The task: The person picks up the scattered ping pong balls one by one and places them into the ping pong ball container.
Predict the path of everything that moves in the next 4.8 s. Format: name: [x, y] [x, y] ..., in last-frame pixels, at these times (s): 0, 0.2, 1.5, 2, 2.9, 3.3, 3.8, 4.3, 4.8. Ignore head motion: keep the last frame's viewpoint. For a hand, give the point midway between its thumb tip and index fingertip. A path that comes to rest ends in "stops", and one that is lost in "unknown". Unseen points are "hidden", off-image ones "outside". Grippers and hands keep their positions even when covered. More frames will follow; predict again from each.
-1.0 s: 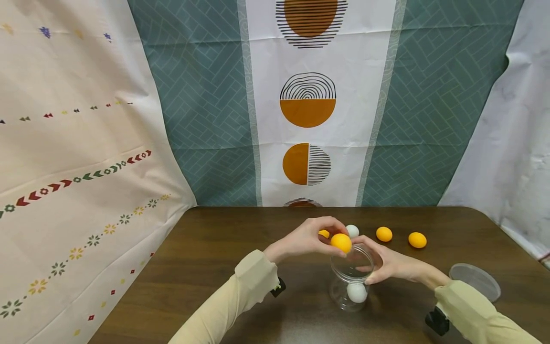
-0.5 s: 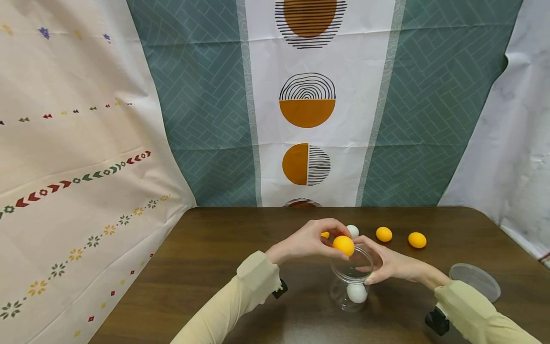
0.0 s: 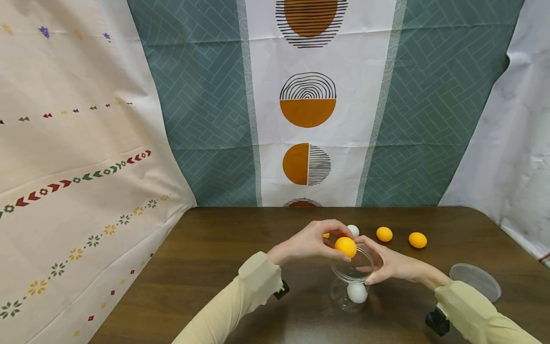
orange ping pong ball: [345, 247] [346, 248] [338, 286] stops
left hand: [348, 249] [348, 250] [351, 252] [348, 247] [327, 231] [323, 228] stops

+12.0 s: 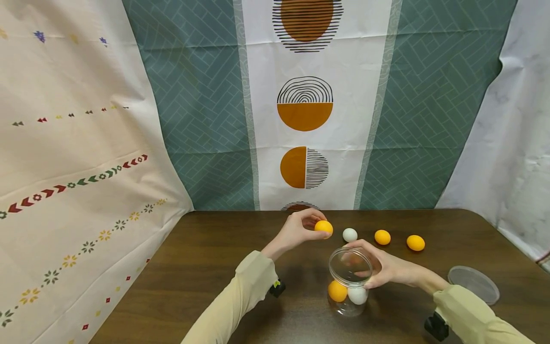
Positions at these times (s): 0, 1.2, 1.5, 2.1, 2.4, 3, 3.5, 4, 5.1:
orange ping pong ball: [323, 229] [343, 242] [347, 247] [349, 248] [349, 248] [346, 274] stops
left hand: [324, 229] [344, 242] [348, 247] [350, 249] [351, 249] [351, 248] [347, 246] [340, 246] [334, 264]

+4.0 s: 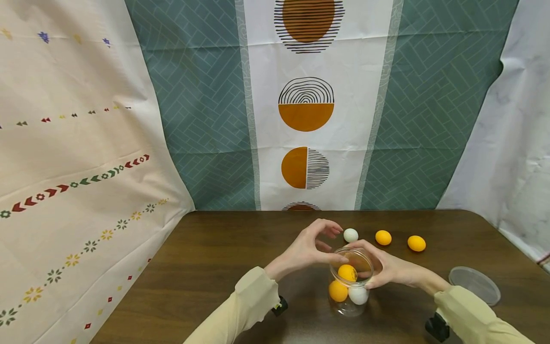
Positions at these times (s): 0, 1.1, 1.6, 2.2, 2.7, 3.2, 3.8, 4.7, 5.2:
left hand: [341, 246] [335, 264] [339, 266] [343, 268] stops
right hand: [353, 265] [354, 265] [353, 265] [354, 265] [354, 265] [354, 265] [356, 264] [383, 243] [397, 235]

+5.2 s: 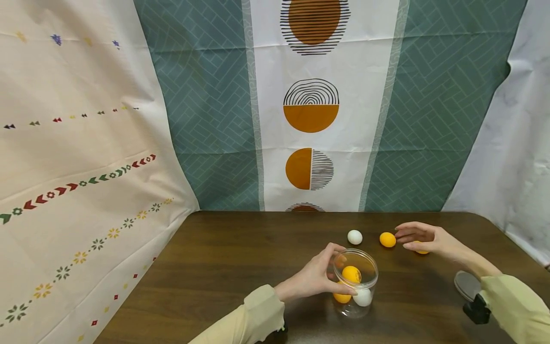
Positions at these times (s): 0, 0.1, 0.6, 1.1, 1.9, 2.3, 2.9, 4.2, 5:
right hand: [401, 236] [404, 235] [415, 231] [423, 231] [424, 231] [423, 232] [426, 236] [420, 239] [415, 240]

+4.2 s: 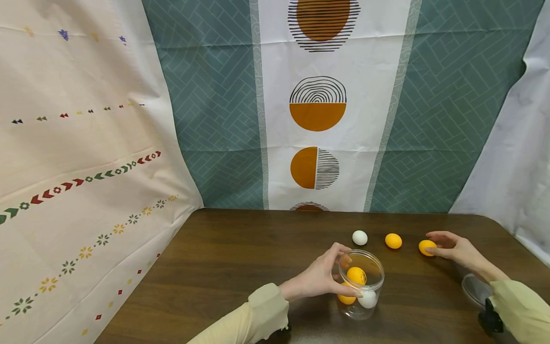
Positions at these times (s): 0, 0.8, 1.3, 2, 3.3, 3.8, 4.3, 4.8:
orange ping pong ball: [427, 247] [427, 248] [427, 249] [428, 246] [417, 242] [412, 242] [407, 241] [404, 242]
right hand: [427, 242] [422, 243] [422, 247] [423, 244] [412, 240] [408, 240] [402, 239] [400, 241]

